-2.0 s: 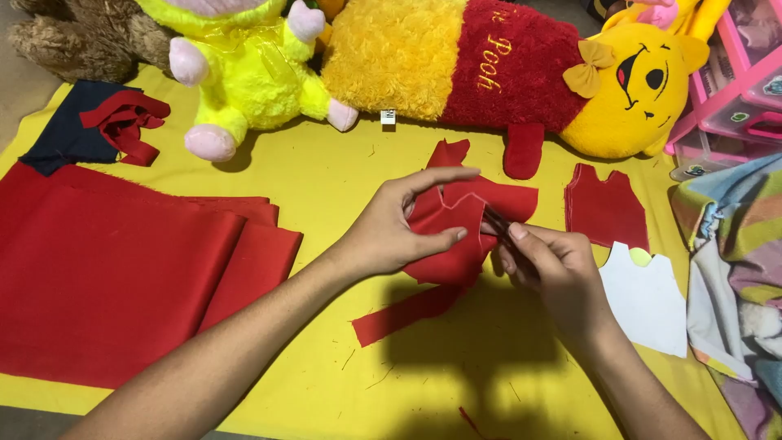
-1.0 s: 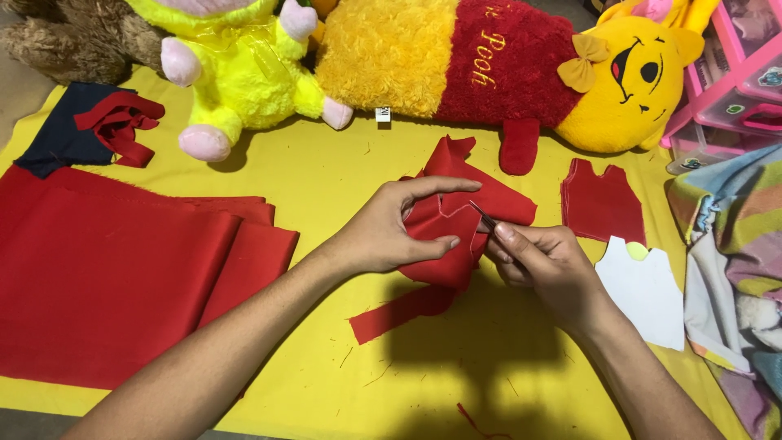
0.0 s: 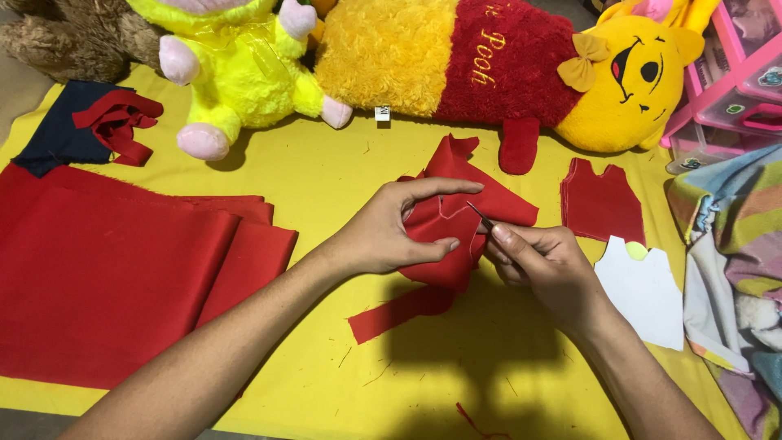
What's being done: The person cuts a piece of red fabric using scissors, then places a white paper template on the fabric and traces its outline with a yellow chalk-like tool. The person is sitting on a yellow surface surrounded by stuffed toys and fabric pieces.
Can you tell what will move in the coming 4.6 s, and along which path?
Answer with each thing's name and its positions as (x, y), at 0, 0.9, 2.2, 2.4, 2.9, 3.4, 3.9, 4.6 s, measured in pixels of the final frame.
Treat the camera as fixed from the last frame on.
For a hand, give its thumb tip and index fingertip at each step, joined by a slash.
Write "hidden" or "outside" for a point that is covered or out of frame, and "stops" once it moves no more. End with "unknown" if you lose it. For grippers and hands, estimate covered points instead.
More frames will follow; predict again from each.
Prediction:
red fabric remnant: (462, 222) (454, 227) (448, 229) (452, 229) (444, 229) (448, 227) stops
red and green thread snips: (489, 222) (492, 225) (523, 245) (510, 231) (480, 239) (482, 241) (481, 249) (477, 258)
left hand: (454, 247)/(481, 187) (451, 240)/(465, 181) (439, 229)/(443, 196) (450, 247)/(445, 225) (440, 263)/(472, 215) (449, 238)/(459, 210) (453, 268)/(483, 218) (449, 274)/(489, 220)
right hand: (495, 226)/(507, 271) (501, 231)/(487, 217) (543, 251)/(501, 250) (523, 243)/(499, 220) (492, 238)/(495, 273) (496, 248)/(472, 243) (492, 259)/(469, 249) (491, 268)/(477, 285)

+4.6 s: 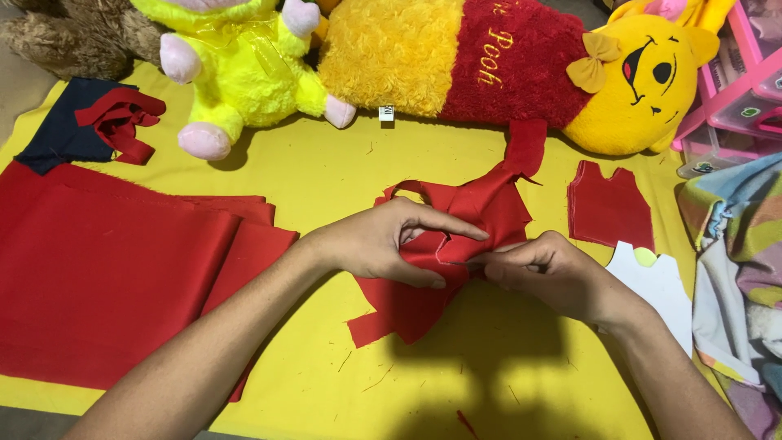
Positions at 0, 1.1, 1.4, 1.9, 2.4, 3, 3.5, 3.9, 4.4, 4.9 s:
left hand: (449, 281)/(492, 226) (441, 284)/(492, 231) (440, 287)/(490, 234) (439, 285)/(491, 230) (434, 287)/(486, 236) (436, 287)/(487, 234) (440, 288)/(493, 234) stops
right hand: (493, 272)/(479, 290) (486, 280)/(464, 281) (488, 280)/(464, 277) (485, 270)/(457, 265) (479, 271)/(455, 276) (479, 274)/(454, 273) (477, 282)/(451, 277) stops

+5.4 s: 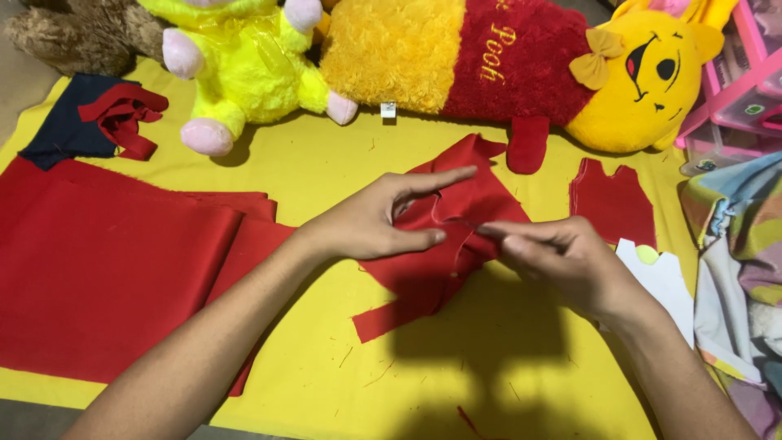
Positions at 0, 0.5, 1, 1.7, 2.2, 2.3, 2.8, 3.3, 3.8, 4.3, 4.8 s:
red fabric remnant: (458, 220) (477, 198) (479, 194) (486, 198) (488, 196) (490, 196) (490, 196) (491, 198) (494, 197) stops
red and green thread snips: (495, 237) (524, 253) (510, 242) (501, 240) stops
left hand: (443, 242)/(473, 172) (449, 221)/(454, 177) (455, 228)/(460, 177) (469, 241)/(486, 177) (469, 240)/(484, 170) (470, 241)/(485, 169) (469, 241)/(484, 166) (466, 241)/(480, 161) (467, 240)/(481, 158) (467, 242)/(482, 157) (473, 244)/(487, 154)
right hand: (507, 244)/(485, 225) (495, 265)/(490, 227) (496, 244)/(484, 219) (485, 247)/(477, 221) (483, 245)/(475, 223) (485, 245)/(476, 223) (487, 247)/(478, 225) (487, 251)/(479, 228) (489, 249)/(481, 225) stops

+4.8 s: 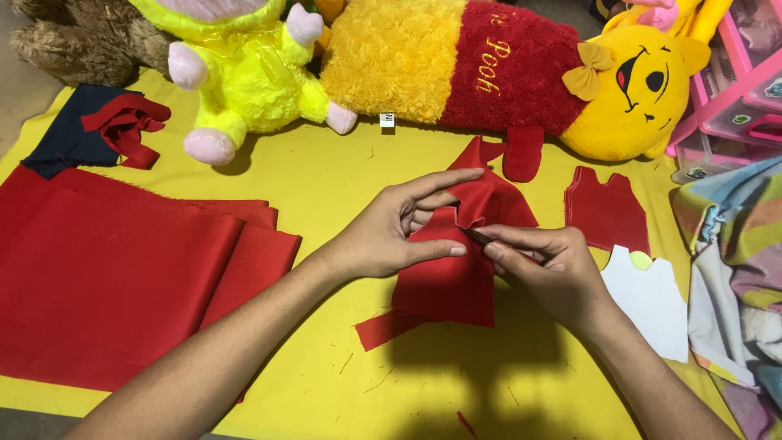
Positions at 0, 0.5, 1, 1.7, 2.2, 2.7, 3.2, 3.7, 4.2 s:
red fabric remnant: (492, 199) (494, 194) (490, 194) (424, 194) (397, 209) stops
red vest-shaped fabric cutout: hidden hidden (442, 267) (459, 273) (527, 243) (640, 194) (625, 203) (623, 208) (619, 207)
red and green thread snips: (494, 243) (491, 238) (480, 232) (481, 223) (479, 235) (477, 247) stops
white paper template: (648, 304) (648, 304) (648, 304) (648, 304) (648, 304) (648, 304) (648, 304) (658, 318) (664, 347)
yellow tailor's chalk: (640, 260) (640, 260) (640, 260) (640, 260) (640, 260) (640, 260) (640, 260) (644, 267) (637, 277)
left hand: (469, 250)/(482, 163) (471, 246)/(477, 154) (465, 252)/(476, 154) (463, 284)/(483, 180) (536, 220)/(532, 186) (605, 251)/(608, 207) (600, 252)/(599, 213) (602, 244)/(590, 218) (597, 245)/(593, 217)
right hand: (486, 250)/(482, 227) (486, 247)/(480, 227) (483, 242)/(476, 224) (472, 249)/(474, 205) (549, 255)/(544, 240) (653, 199)/(657, 197) (631, 207)/(639, 192) (650, 265)/(666, 266) (649, 221)/(645, 197)

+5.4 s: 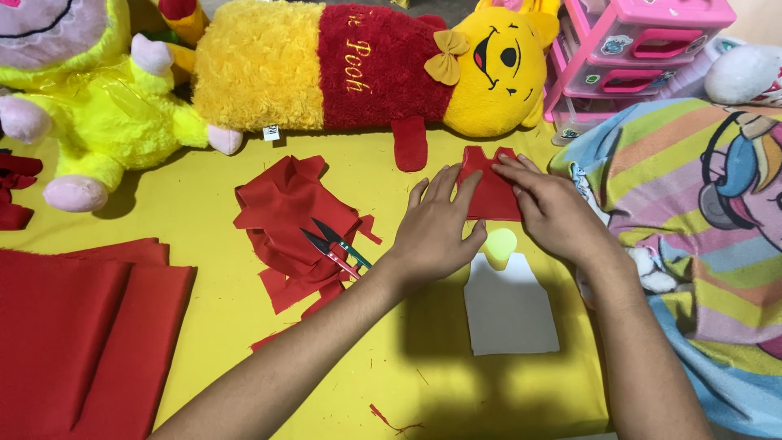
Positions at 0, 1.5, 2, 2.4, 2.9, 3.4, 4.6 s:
red fabric remnant: (295, 221) (295, 221) (295, 221) (317, 231) (317, 227) (351, 233) (358, 217)
red and green thread snips: (336, 248) (336, 248) (336, 248) (336, 248) (366, 215) (369, 206) (428, 165)
left hand: (479, 225)/(477, 176) (507, 227)/(489, 186) (478, 187)/(477, 182) (325, 207)/(319, 174) (299, 182)/(300, 179) (341, 234)/(348, 193) (292, 198)/(268, 193)
right hand: (518, 191)/(491, 165) (507, 182)/(507, 162) (508, 184)/(511, 177) (356, 264)/(375, 227) (394, 237)/(394, 229) (348, 205)/(357, 231) (409, 172)/(409, 189)

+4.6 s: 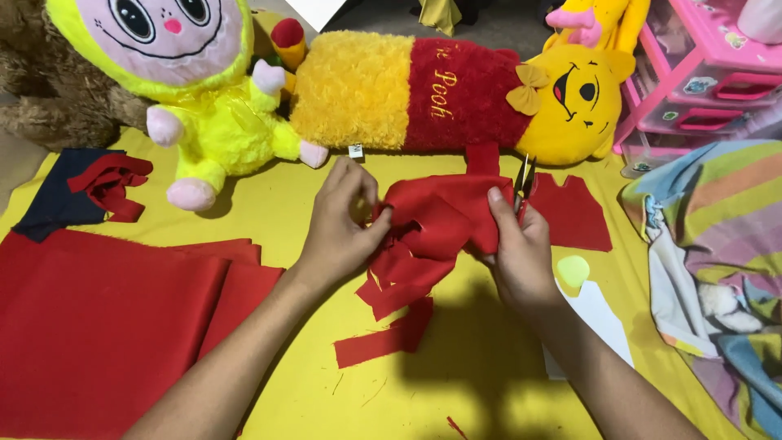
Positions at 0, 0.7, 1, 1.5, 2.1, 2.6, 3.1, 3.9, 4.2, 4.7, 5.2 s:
red fabric remnant: (430, 232) (422, 231) (400, 232) (398, 275) (410, 274) (401, 240) (421, 230) (428, 260) (396, 222) (393, 211) (466, 246)
red and green thread snips: (523, 189) (490, 244) (501, 219) (493, 212) (524, 204) (514, 199) (552, 186) (531, 206) (537, 208) (490, 214) (558, 132)
left hand: (384, 210)/(369, 205) (394, 195)/(403, 202) (367, 212)/(357, 218) (406, 240)/(413, 204) (400, 258)/(408, 203) (372, 184)/(367, 158) (371, 197)/(355, 145) (431, 266)/(428, 219) (349, 167)/(352, 169) (346, 170)/(339, 157) (421, 436)/outside
right hand: (491, 194)/(488, 210) (434, 237)/(445, 244) (482, 214)/(452, 246) (452, 238)/(487, 241) (463, 226)/(512, 236) (462, 225)/(505, 229) (503, 219)/(535, 216) (470, 230)/(516, 241) (491, 200)/(519, 239) (439, 236)/(479, 249) (514, 191)/(505, 163)

